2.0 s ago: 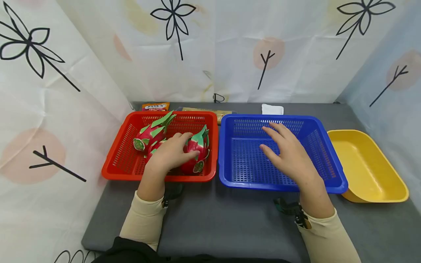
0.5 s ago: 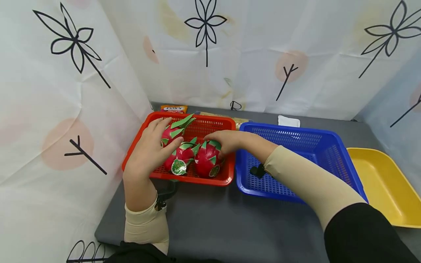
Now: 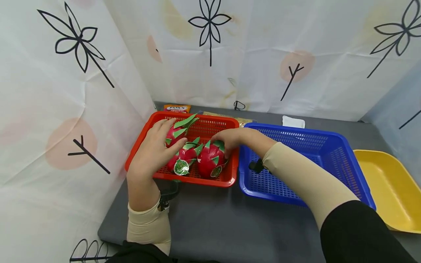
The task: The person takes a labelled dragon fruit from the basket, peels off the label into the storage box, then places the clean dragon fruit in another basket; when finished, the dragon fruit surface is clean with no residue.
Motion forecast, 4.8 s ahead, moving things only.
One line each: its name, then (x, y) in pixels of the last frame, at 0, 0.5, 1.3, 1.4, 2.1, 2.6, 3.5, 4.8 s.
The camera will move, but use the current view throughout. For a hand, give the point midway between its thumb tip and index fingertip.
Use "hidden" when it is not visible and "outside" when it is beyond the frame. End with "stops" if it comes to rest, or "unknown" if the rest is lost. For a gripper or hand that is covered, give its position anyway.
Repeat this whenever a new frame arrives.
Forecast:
red dragon fruit with green scales: (212, 159) (208, 161) (212, 146) (212, 145) (244, 151) (278, 177) (280, 232) (272, 204)
round green and white sticker label: (216, 172) (210, 176) (205, 164) (205, 163) (232, 167) (268, 196) (269, 244) (260, 206)
left hand: (179, 131) (182, 131) (184, 130) (184, 130) (194, 129) (216, 139) (235, 159) (255, 211)
right hand: (216, 150) (212, 153) (217, 142) (218, 141) (260, 146) (300, 173) (298, 227) (285, 195)

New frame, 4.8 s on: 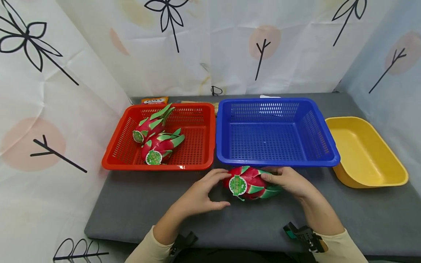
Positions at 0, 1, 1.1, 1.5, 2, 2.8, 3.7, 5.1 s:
round green and white sticker label: (237, 186) (240, 183) (240, 183) (239, 183) (239, 185) (242, 185) (275, 165) (350, 121)
left hand: (230, 191) (238, 185) stops
right hand: (260, 172) (256, 175) (250, 176) (238, 177) (239, 179) (244, 180) (279, 156) (361, 116)

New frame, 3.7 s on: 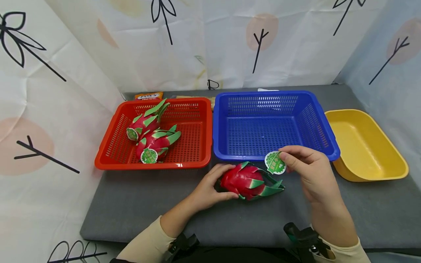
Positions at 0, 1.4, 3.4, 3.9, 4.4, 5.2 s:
round green and white sticker label: (275, 162) (353, 115) hidden (338, 131) stops
right hand: (280, 153) (364, 110) unknown

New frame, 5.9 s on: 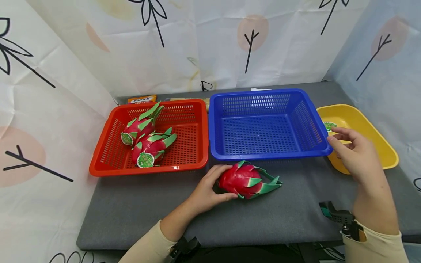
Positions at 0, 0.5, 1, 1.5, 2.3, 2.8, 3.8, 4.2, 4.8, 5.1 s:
red dragon fruit with green scales: (245, 180) (245, 180) (245, 180) (248, 181) (253, 186) (256, 188) (234, 103) (239, 93) (241, 106) (245, 115)
left hand: (235, 183) (235, 183) (237, 182) (242, 183) (249, 190) (252, 193) (226, 98) (233, 85) (237, 101) (240, 109)
right hand: (331, 133) (329, 141) (325, 141) (326, 140) (326, 140) (326, 142) stops

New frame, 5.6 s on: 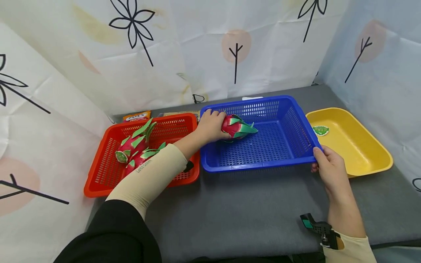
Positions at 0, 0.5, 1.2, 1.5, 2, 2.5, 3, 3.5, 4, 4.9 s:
red dragon fruit with green scales: (236, 127) (232, 129) (211, 133) stops
left hand: (228, 125) (223, 125) (223, 136) (221, 143) (201, 140) (209, 164) (222, 177) (230, 178) (233, 177) (233, 175)
right hand: (314, 148) (316, 145) (311, 151) (291, 147) (254, 132) (210, 127) (171, 140) (155, 150) (154, 155) (151, 157)

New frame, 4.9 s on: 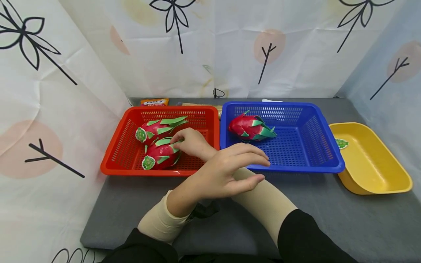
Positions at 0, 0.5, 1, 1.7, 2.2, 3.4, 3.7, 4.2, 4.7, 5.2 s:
red dragon fruit with green scales: (162, 153) (164, 151) (170, 129) (225, 123) (264, 157) (258, 191) stops
left hand: (266, 174) (266, 177) (267, 185) (256, 192) (238, 182) (235, 159) (236, 164) (239, 187) (253, 194) (251, 191)
right hand: (170, 145) (175, 141) (188, 120) (246, 114) (288, 148) (277, 188) stops

